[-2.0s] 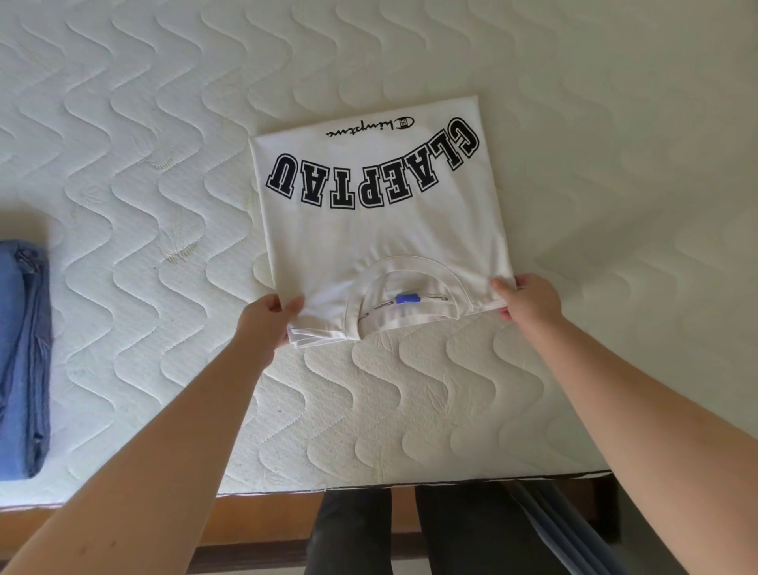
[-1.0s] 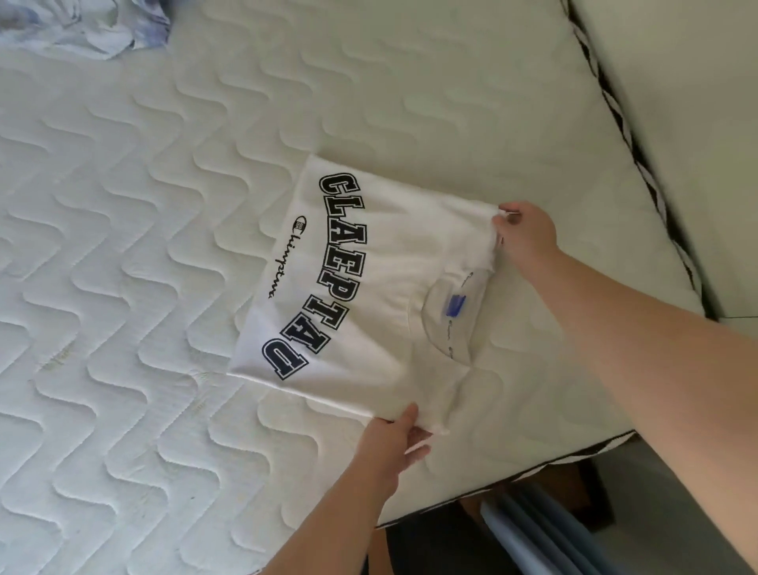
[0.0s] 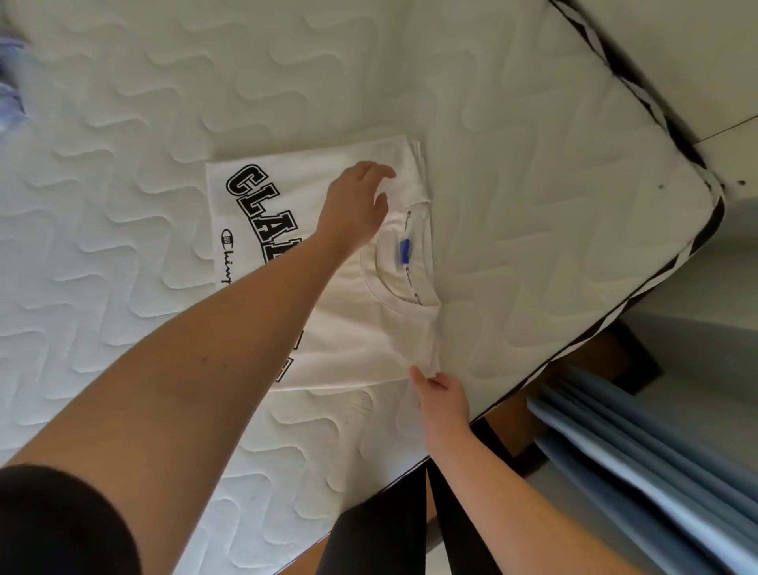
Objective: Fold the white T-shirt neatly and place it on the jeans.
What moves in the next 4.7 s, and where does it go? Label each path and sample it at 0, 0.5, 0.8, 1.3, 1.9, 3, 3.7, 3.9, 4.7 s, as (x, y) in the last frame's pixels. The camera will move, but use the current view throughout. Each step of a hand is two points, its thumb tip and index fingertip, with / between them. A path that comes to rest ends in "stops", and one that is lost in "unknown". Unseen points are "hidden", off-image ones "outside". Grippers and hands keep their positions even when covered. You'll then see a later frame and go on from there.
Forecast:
white printed T-shirt: (329, 275) (331, 271) (332, 274) (343, 256) (121, 417) hidden hidden hidden outside
left hand: (379, 198)/(388, 176) (387, 150)/(376, 146) (398, 160)/(386, 152) (331, 139)/(307, 163) outside unknown
right hand: (410, 369)/(419, 381) (417, 360)/(406, 360) (406, 356)/(406, 349) (458, 285)/(447, 279) (546, 214)/(514, 306) unknown

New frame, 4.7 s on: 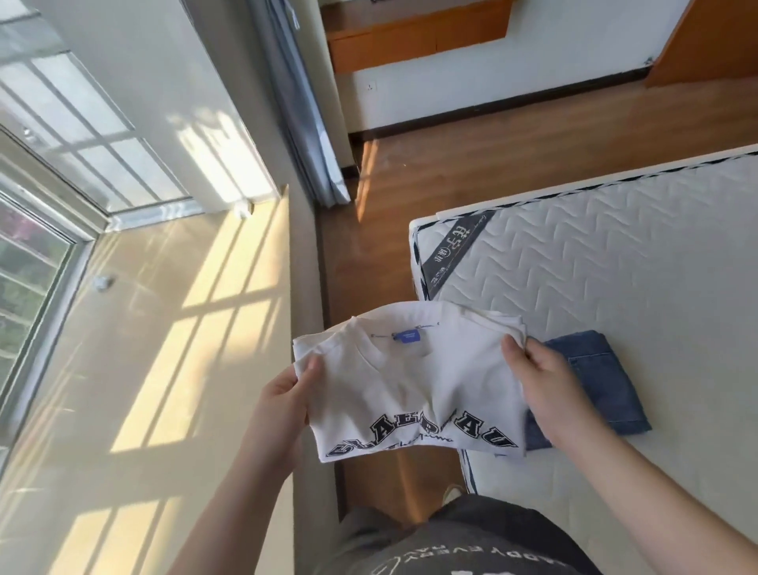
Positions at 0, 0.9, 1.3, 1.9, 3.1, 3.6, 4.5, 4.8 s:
white printed T-shirt: (415, 383) (285, 179) (307, 127) (354, 61) (461, 24) (513, 49) (517, 126) (506, 144)
left hand: (319, 358)/(339, 364) (224, 169)/(242, 182) (260, 119)/(273, 132) (320, 48)/(327, 64) outside/(461, 10) (535, 15)/(537, 25) (574, 107)/(571, 114) (564, 131)/(559, 138)
right hand: (501, 339)/(488, 353) (346, 145)/(347, 172) (360, 109)/(348, 113) (390, 48)/(388, 67) (490, 19)/(480, 40) (532, 52)/(528, 61) (479, 120)/(487, 124) (461, 143)/(467, 143)

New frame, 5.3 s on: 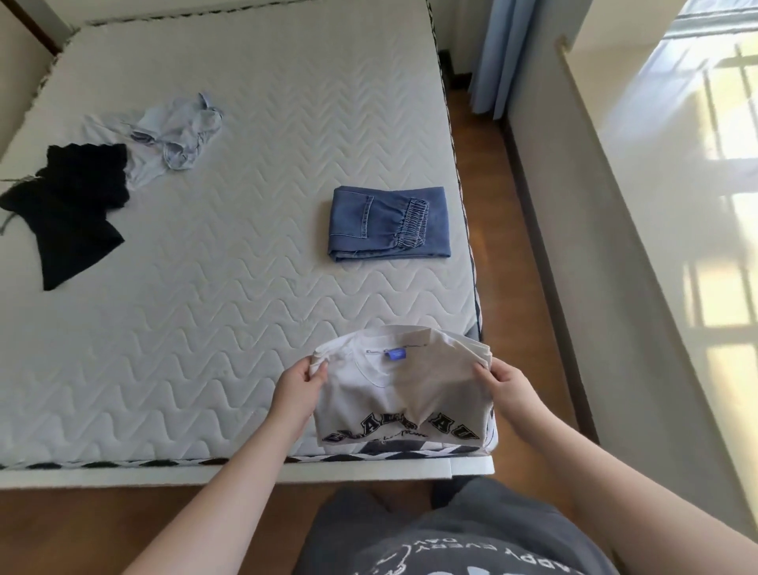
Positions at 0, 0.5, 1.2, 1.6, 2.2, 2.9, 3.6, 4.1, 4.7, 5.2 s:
white printed T-shirt: (403, 389) (397, 347) (401, 332) (398, 326) stops
left hand: (326, 362)/(333, 361) (329, 307)/(332, 307) (339, 275)/(333, 275) (345, 330)/(340, 332) (328, 375)/(327, 375) (386, 359)/(380, 336) (361, 300)/(347, 283) (362, 296)/(354, 275) (363, 295)/(354, 275) (374, 350)/(364, 330)
right hand: (474, 365)/(466, 374) (461, 306)/(453, 308) (451, 267)/(453, 267) (450, 328)/(465, 339) (460, 372)/(469, 382) (397, 362)/(405, 341) (412, 303)/(424, 279) (422, 291)/(435, 271) (424, 292)/(436, 272) (428, 336)/(444, 317)

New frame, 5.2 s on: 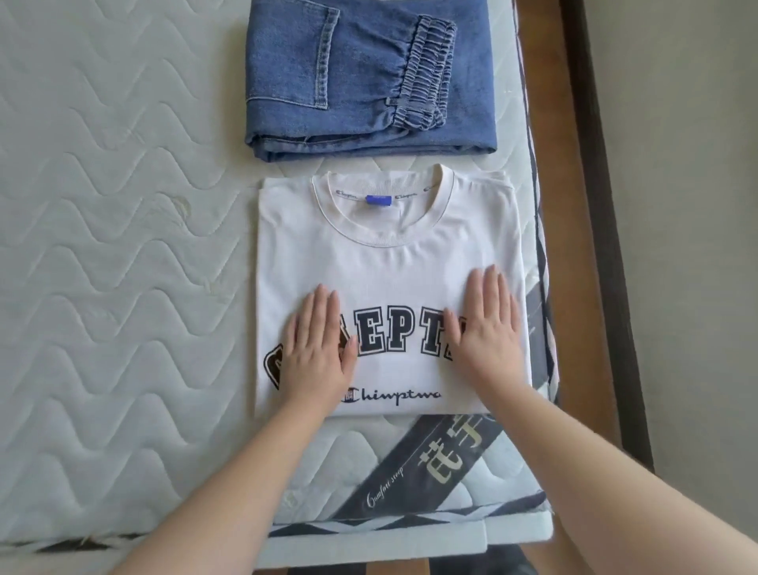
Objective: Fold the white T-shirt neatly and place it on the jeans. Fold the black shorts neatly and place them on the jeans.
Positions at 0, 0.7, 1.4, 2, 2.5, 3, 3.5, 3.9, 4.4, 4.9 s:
left hand: (349, 337)/(329, 297) (260, 546)/(264, 475) unknown
right hand: (449, 309)/(480, 272) (446, 528)/(459, 490) unknown

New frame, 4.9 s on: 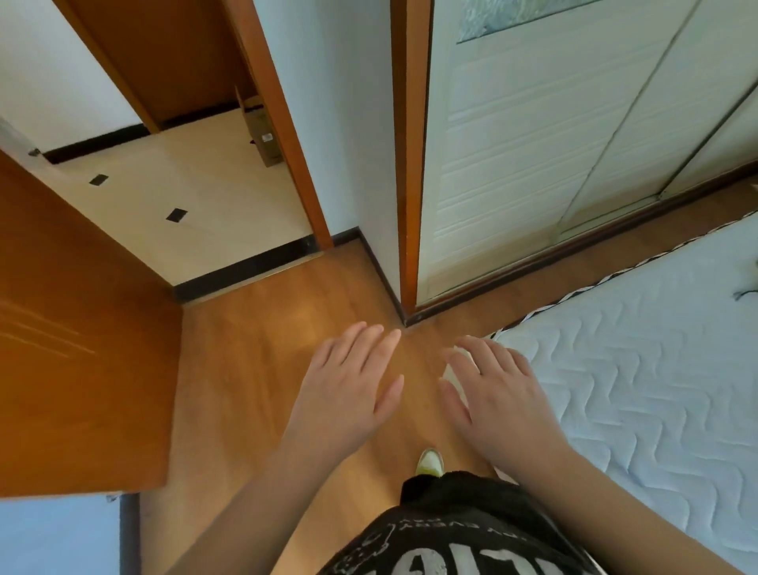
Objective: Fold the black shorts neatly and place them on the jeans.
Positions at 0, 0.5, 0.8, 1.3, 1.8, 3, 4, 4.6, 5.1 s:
left hand: (399, 374)/(390, 339) (425, 236)/(422, 225) (427, 178)/(432, 167) (511, 125)/(516, 126) (682, 105)/(685, 100) outside outside outside outside
right hand: (444, 384)/(449, 365) (452, 257)/(459, 245) (453, 181)/(464, 180) (525, 149)/(537, 152) (696, 129)/(709, 135) outside outside outside outside

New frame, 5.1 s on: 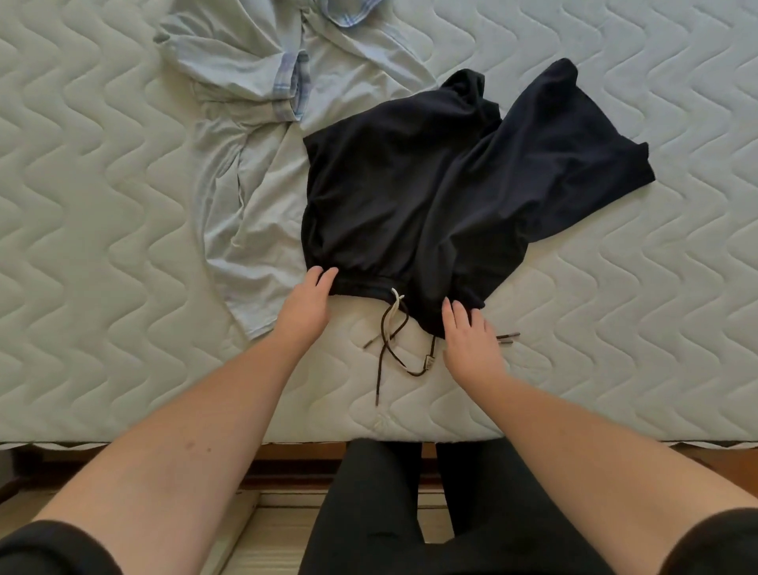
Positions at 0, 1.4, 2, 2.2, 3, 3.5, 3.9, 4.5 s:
black drawstring shorts: (456, 192) (546, 294) (498, 294) (500, 240) (607, 214) (624, 174) (608, 173) (573, 121)
right hand: (455, 342)/(450, 296) (625, 304)/(717, 30) unknown

